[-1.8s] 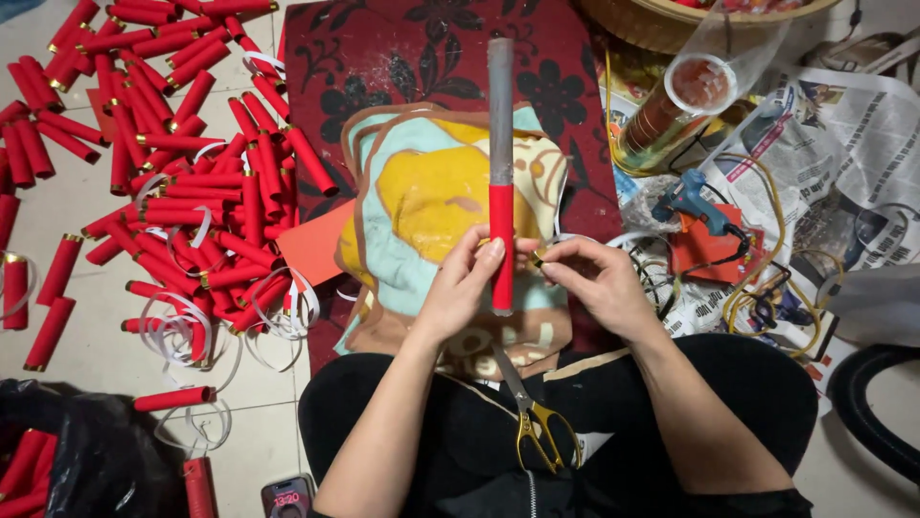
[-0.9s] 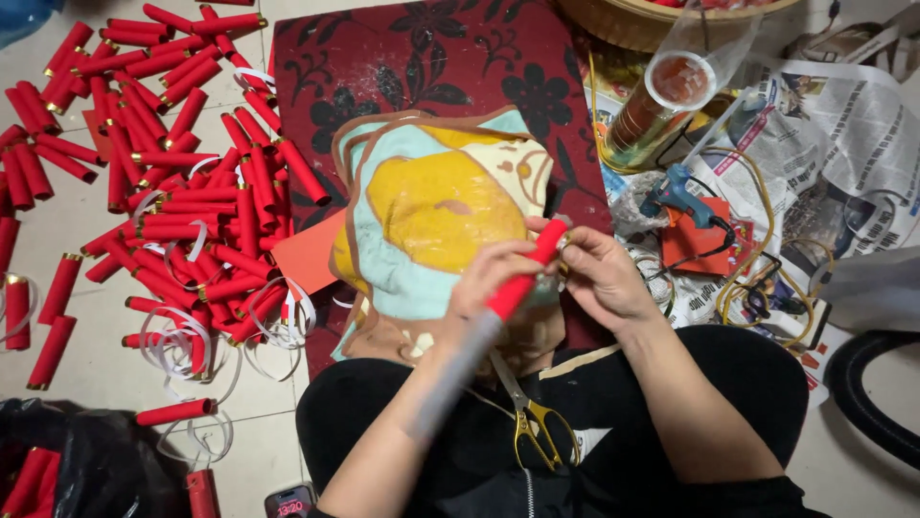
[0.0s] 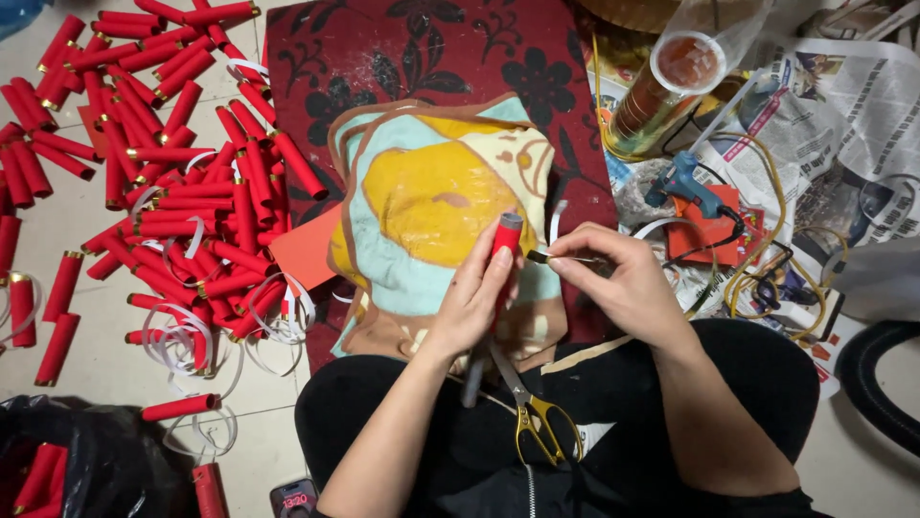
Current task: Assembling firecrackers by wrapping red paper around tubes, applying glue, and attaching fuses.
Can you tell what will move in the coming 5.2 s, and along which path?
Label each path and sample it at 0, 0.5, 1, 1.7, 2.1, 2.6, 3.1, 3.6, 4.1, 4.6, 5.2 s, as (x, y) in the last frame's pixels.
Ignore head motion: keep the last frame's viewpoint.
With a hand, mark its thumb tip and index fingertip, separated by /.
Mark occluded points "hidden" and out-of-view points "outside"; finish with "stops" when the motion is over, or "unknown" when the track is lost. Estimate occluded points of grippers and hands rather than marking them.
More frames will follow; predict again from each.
gray plastic pipe: (492, 309) (511, 309) (511, 305) (501, 314) (495, 317) (493, 322) (481, 323) (496, 326) (498, 335) (496, 291) (485, 321)
red paper tube with gold trim: (502, 266) (532, 267) (527, 268) (504, 298) (497, 298) (495, 295) (482, 293) (493, 296) (494, 303) (473, 265) (461, 300)
gold tape strip with white backing: (552, 255) (566, 250) (567, 256) (561, 264) (556, 251) (543, 232) (543, 231) (539, 235) (536, 235) (494, 194) (480, 205)
left hand: (503, 251)/(513, 213) (537, 263)/(550, 216) (532, 255)/(549, 234) (512, 250)/(526, 237) (492, 244)/(510, 236) (486, 241)/(510, 233) (467, 230)/(497, 221) (473, 234)/(507, 231) (475, 237)/(500, 220) (436, 219)/(434, 206) (437, 260)/(451, 247)
right hand: (553, 264)/(544, 254) (566, 260)/(556, 257) (562, 263)/(558, 262) (574, 274)/(580, 274) (587, 251)/(590, 253) (556, 239)/(559, 238) (567, 229)/(576, 241) (571, 227)/(582, 241) (559, 226)/(570, 238) (508, 187)/(517, 185) (470, 201)/(480, 187)

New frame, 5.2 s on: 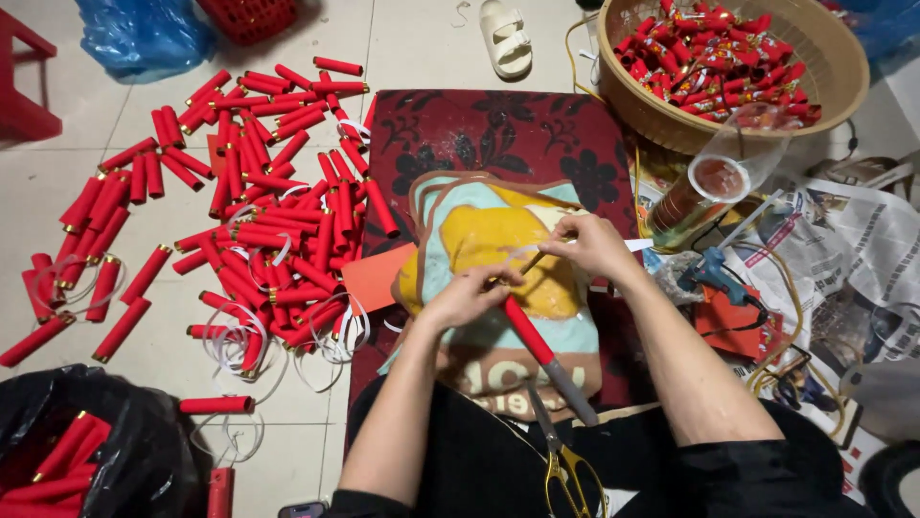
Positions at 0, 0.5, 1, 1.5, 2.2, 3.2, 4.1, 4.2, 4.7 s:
gray plastic pipe: (542, 350) (541, 357) (540, 360) (535, 361) (510, 364) (523, 427) (533, 412) (540, 408) (613, 382)
red paper tube with gold trim: (523, 328) (515, 332) (515, 337) (512, 342) (500, 329) (367, 277) (364, 260) stops
gold-handled scissors: (558, 453) (558, 452) (597, 399) (555, 362) (574, 408) (583, 414) stops
gold tape strip with white backing: (543, 256) (565, 267) (565, 270) (558, 269) (580, 306) stops
left hand: (509, 290)/(521, 282) (494, 304)/(516, 287) (491, 311)/(518, 289) (492, 317)/(520, 282) (497, 271)/(474, 227) (337, 226)/(364, 263) (387, 304)/(387, 303) (389, 299)/(389, 304) (357, 294)/(363, 289)
right hand: (539, 249)/(547, 241) (551, 492)/(560, 432) (596, 430)/(578, 377) (544, 377)/(539, 342) (562, 437)/(559, 399) (536, 469)/(526, 475) (548, 449)/(535, 454) (556, 447)/(541, 447) (609, 419)/(588, 415)

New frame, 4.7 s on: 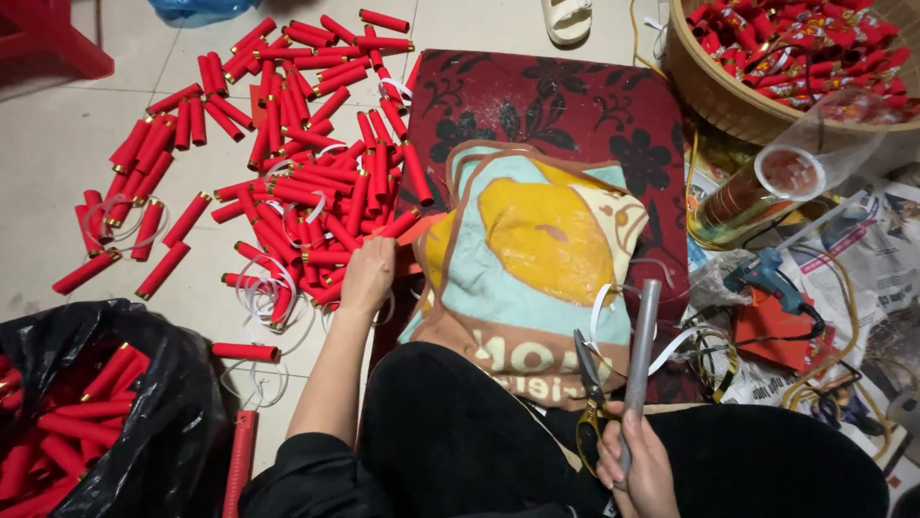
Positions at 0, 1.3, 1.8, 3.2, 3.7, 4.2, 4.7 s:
gray plastic pipe: (637, 377) (597, 248) (598, 267) (583, 270) stops
red paper sheet: (411, 245) (564, 236) (582, 232) (584, 247) (577, 235) (583, 234) (598, 230)
left hand: (382, 258)/(388, 254) (541, 270)/(535, 273) (550, 260)/(548, 260) (524, 269)/(523, 258) (525, 269)/(526, 254) (525, 274)/(524, 256) (540, 275)/(543, 255)
right hand: (628, 413)/(606, 407) (639, 282)/(641, 258) (613, 267)/(612, 272) (568, 281)/(574, 262) (570, 280)/(578, 264) stops

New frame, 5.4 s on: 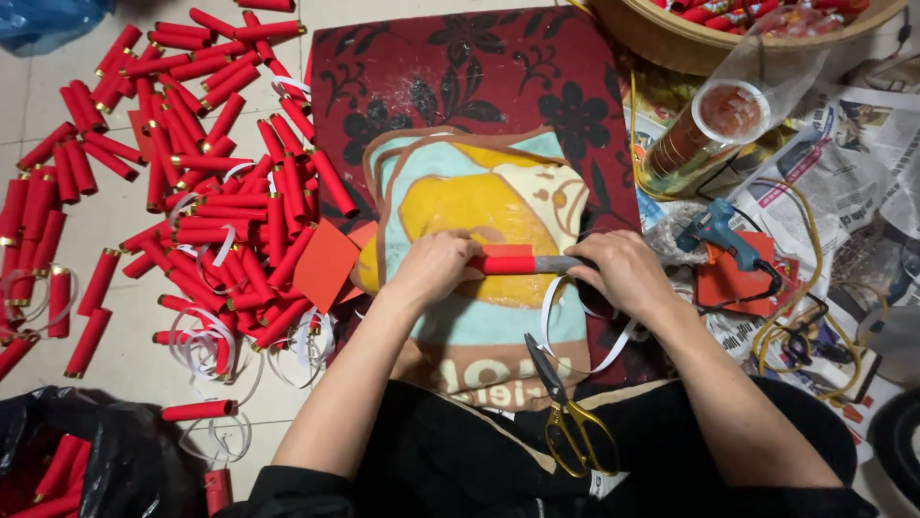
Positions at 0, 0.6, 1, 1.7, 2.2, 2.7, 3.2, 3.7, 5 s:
gray plastic pipe: (540, 265) (527, 261) (527, 256) (535, 264) (536, 264) (528, 260) stops
red paper sheet: (494, 260) (485, 257) (486, 257) (490, 259) (494, 261) (486, 258) (483, 257) (475, 255) (483, 256)
blue hot glue gun: (720, 233) (720, 233) (720, 233) (720, 233) (720, 233) (717, 224) (766, 199) (504, 244) (593, 252)
left hand: (476, 277)/(477, 262) (494, 302)/(497, 265) (484, 291)/(491, 253) (492, 276)/(491, 264) (496, 272)/(490, 264) (485, 280)/(491, 240) (487, 296)/(488, 253) (491, 297)/(488, 261) (492, 301)/(488, 261)
right hand: (570, 274)/(569, 256) (517, 270)/(520, 259) (701, 221)/(703, 213) (577, 275)/(574, 255) (577, 277)/(574, 259) (709, 212)/(740, 215) (753, 224)/(785, 206) (509, 271)/(504, 247) (596, 280)/(599, 262)

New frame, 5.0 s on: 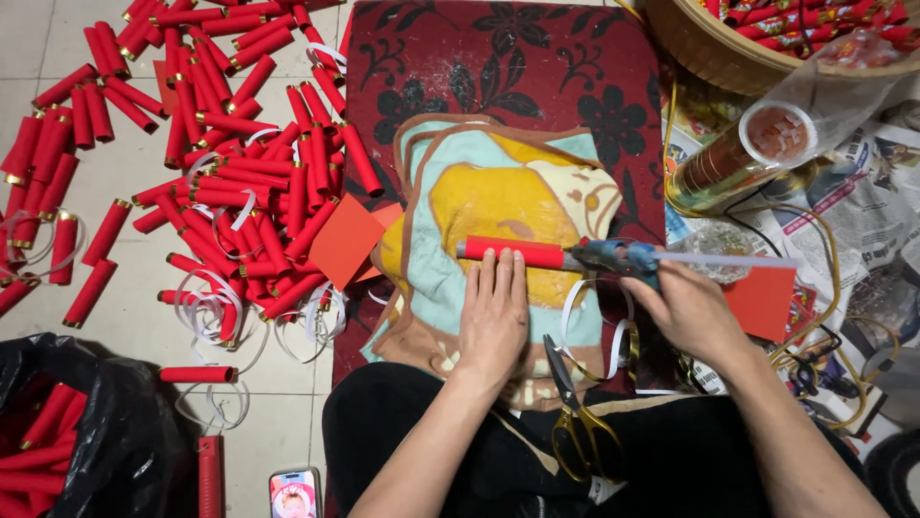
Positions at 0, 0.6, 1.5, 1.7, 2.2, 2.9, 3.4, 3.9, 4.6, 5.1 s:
gray plastic pipe: (555, 258) (556, 248) (589, 264) (631, 295) (525, 293) (529, 300) (539, 328) (525, 330) (518, 334) (587, 366)
red paper sheet: (515, 252) (516, 243) (554, 251) (597, 274) (522, 249) (528, 261) (539, 280) (513, 283) (507, 288) (587, 345)
blue hot glue gun: (625, 260) (747, 255) (745, 266) stops
left hand: (518, 298)/(520, 258) (529, 271)/(522, 227) (493, 255)/(473, 202) (493, 256)/(472, 201) (527, 280)/(534, 265) (509, 289)/(537, 317) (546, 309)/(548, 314) (527, 303)/(535, 300) (522, 308)/(530, 309) (599, 359)/(608, 340)
right hand: (629, 289)/(631, 271) (736, 274)/(782, 282) (589, 275)/(581, 254) (630, 306)/(621, 278) (535, 314)/(532, 297) (532, 277)/(536, 251) (543, 264)/(551, 242) (599, 287)/(606, 345) (594, 294)/(573, 287) unknown

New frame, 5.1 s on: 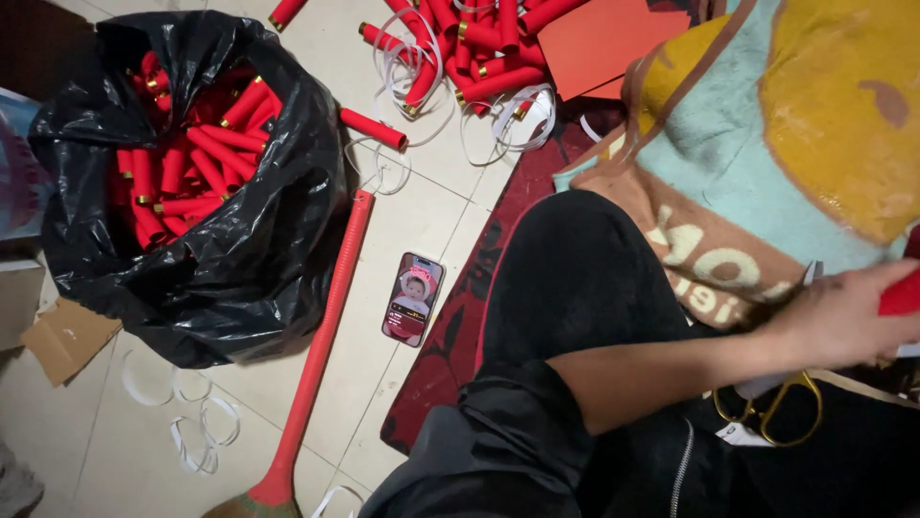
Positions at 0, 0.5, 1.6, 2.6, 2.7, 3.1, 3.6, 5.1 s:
gray plastic pipe: (877, 317) (870, 299) (857, 254) (829, 226) (830, 225) (818, 228) (794, 236) (881, 153)
red paper sheet: (901, 292) (877, 289) (865, 225) (864, 169) (866, 170) (854, 170) (825, 166) outside
gold tape strip with white backing: hidden hidden hidden (884, 252) (884, 254) outside (888, 263) outside
left hand: outside (891, 314)/(889, 306) (896, 248)/(878, 250) (908, 225)/(901, 211) (907, 224)/(900, 210) (887, 213)/(885, 203) (869, 205)/(856, 199) outside

